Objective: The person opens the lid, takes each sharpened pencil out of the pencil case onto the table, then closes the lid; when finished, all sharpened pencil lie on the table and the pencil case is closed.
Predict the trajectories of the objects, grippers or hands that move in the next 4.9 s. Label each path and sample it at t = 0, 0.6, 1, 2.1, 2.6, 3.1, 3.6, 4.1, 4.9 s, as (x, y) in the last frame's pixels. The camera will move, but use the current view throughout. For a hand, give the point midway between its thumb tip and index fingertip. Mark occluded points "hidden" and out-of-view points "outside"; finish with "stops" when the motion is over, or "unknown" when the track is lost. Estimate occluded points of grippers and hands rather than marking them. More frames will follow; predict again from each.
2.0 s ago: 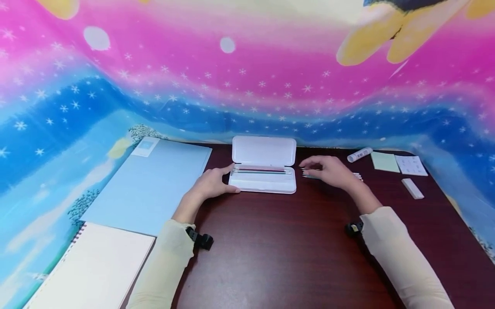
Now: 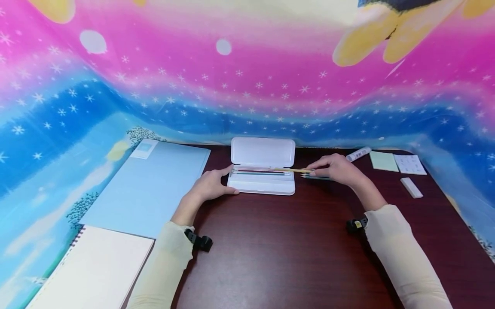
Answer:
yellow pencil: (291, 169) (316, 171) (330, 179) (332, 181) stops
dark green pencil: (260, 173) (260, 173) (260, 173) (260, 173) (260, 173) (260, 173) (260, 173) (263, 174) (314, 168)
right hand: (304, 171) (325, 173) (338, 180) (340, 181) (308, 168) (270, 175) (271, 180) (277, 175) (324, 170)

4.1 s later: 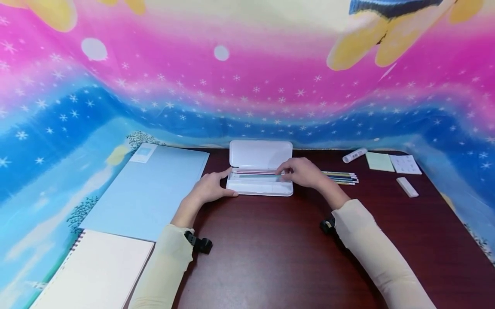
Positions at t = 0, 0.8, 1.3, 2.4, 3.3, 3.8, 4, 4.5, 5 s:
dark green pencil: (261, 176) (311, 169) (318, 171) (328, 181) stops
red pencil: (258, 173) (258, 173) (258, 173) (258, 173) (258, 173) (258, 172) (258, 173) (258, 176) (269, 167)
right hand: (275, 176) (321, 171) (332, 173) (340, 183) (301, 166) (269, 173) (269, 176) (266, 176) (284, 168)

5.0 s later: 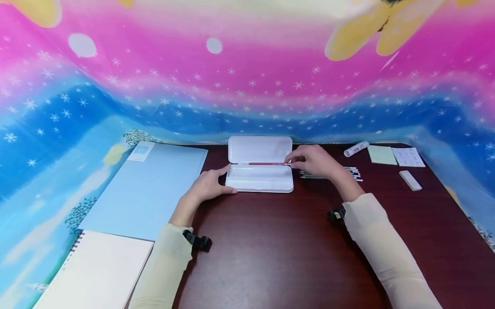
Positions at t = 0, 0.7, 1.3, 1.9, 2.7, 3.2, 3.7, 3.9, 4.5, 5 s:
red pencil: (268, 164) (313, 167) (328, 173) (328, 179) (330, 181) (329, 181) (329, 181) (329, 181) hidden hidden
right hand: (284, 164) (324, 169) (342, 175) (339, 179) (342, 181) (333, 173) (299, 149) (290, 144) (286, 147) (284, 155)

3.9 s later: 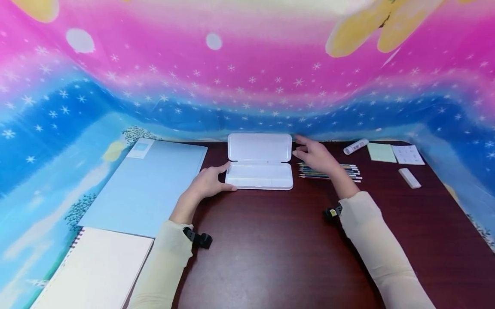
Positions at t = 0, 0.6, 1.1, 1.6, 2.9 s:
right hand: (290, 142) (285, 145) (284, 153) (282, 165) (276, 174)

